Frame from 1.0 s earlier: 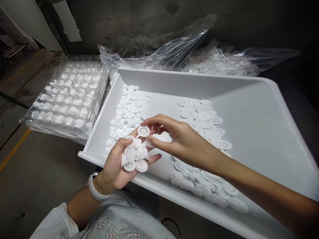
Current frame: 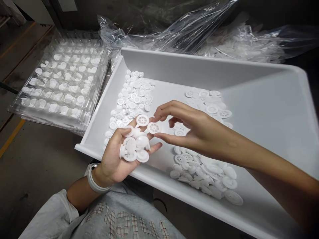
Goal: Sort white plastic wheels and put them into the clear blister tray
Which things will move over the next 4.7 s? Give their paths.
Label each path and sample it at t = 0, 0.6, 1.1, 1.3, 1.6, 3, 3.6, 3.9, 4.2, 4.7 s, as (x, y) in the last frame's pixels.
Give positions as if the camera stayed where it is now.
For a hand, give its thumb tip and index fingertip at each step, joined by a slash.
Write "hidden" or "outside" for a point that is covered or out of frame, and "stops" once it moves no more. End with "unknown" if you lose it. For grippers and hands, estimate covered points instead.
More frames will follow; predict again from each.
white plastic spoked wheel: (153, 128) (152, 127) (163, 124) (200, 117) hidden hidden hidden hidden hidden hidden
white plastic spoked wheel: hidden hidden hidden hidden hidden (149, 143) (146, 141) (147, 141) (146, 139) (149, 136)
right hand: (154, 134)/(152, 124) (154, 133)/(152, 122) (165, 129)/(160, 119) (190, 118)/(199, 115) (174, 119)/(173, 116) (154, 126)/(159, 131) (155, 143)/(157, 137) (150, 148)/(150, 142) (164, 143)/(162, 154) (172, 142)/(165, 148)

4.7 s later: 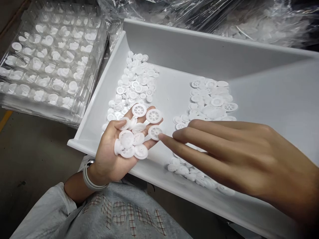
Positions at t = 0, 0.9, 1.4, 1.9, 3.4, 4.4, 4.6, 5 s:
white plastic spoked wheel: (155, 133) (155, 132) (154, 132) (155, 132) (222, 105) hidden hidden hidden
left hand: (130, 118)/(142, 100) (131, 117)/(145, 101) (131, 118)/(140, 101) (131, 119)/(136, 101) (130, 119)/(137, 105) (129, 117)/(135, 99) stops
right hand: (185, 142)/(173, 147) (172, 141)/(164, 140) (175, 141)/(168, 140) (180, 141)/(180, 142) (194, 112)/(208, 107) (154, 127)/(159, 132) stops

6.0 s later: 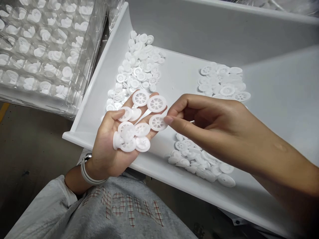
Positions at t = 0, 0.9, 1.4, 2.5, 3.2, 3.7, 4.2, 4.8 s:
handful of white plastic wheels: (138, 124) (136, 123) (137, 123) (149, 134) (148, 132) stops
left hand: (130, 107)/(138, 85) (128, 107)/(137, 87) (129, 106)/(140, 86) (144, 114)/(168, 96) (141, 111)/(165, 93) (143, 113)/(156, 95) (140, 110)/(161, 95) (139, 111)/(160, 93)
right hand: (162, 118)/(170, 126) (173, 111)/(178, 123) (172, 118)/(172, 123) (159, 125)/(158, 119) (158, 122)/(158, 121) (162, 116)/(158, 116) (160, 129)/(154, 119) (156, 134)/(150, 120)

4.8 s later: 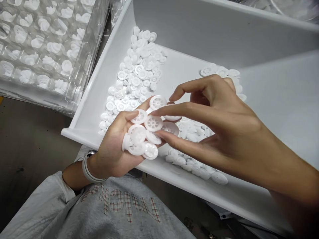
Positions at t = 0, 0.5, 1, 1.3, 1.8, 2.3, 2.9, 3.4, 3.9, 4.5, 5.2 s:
handful of white plastic wheels: (149, 128) (149, 128) (150, 128) (151, 127) (139, 134) (141, 129) (144, 123) (140, 120) (140, 120) (144, 123) (144, 122)
left hand: (142, 108)/(164, 91) (143, 107)/(159, 88) (145, 108)/(148, 94) (147, 108)/(147, 95) (136, 107)/(150, 95) unknown
right hand: (158, 131)/(153, 118) (162, 131)/(161, 104) (176, 125)/(171, 108) (178, 127)/(171, 107) (180, 127)/(171, 109) (205, 163)/(169, 137) (141, 154)/(134, 148) (132, 142)/(128, 126) (139, 142)/(125, 137) (152, 148)/(133, 134) (147, 137)/(133, 136)

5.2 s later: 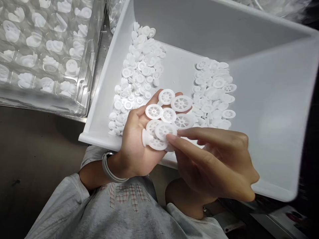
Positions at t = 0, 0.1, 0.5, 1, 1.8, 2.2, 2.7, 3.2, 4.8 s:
handful of white plastic wheels: (165, 120) (166, 120) (165, 119) (166, 121) (171, 125) (173, 127) (181, 129) (182, 131) (172, 126)
left hand: (149, 103)/(172, 86) (148, 103)/(171, 86) (149, 101)/(171, 83) (152, 101)/(172, 85) (162, 101)/(181, 86) (165, 103)/(185, 86) (172, 106)/(194, 89) (176, 108)/(195, 91) (164, 103)/(178, 87)
right hand: (176, 136)/(164, 137) (178, 135)/(165, 138) (177, 137)/(169, 138) (165, 138)/(174, 122) (194, 116)/(204, 111) (189, 120)/(193, 113) (199, 124)/(202, 121) (201, 125)/(200, 123) (183, 143)/(194, 135)

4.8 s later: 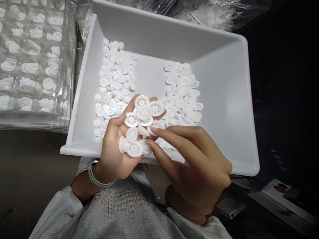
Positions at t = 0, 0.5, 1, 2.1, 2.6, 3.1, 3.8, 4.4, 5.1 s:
handful of white plastic wheels: (140, 127) (142, 127) (142, 126) (143, 125) (142, 125) (140, 123) (134, 115) (128, 116) (141, 122)
left hand: (128, 109)/(140, 93) (129, 109)/(141, 93) (128, 110)/(142, 93) (128, 110)/(142, 94) (130, 111)/(144, 95) (135, 118)/(141, 96) (132, 116)/(133, 102) (122, 117)/(127, 103) (132, 115)/(137, 93)

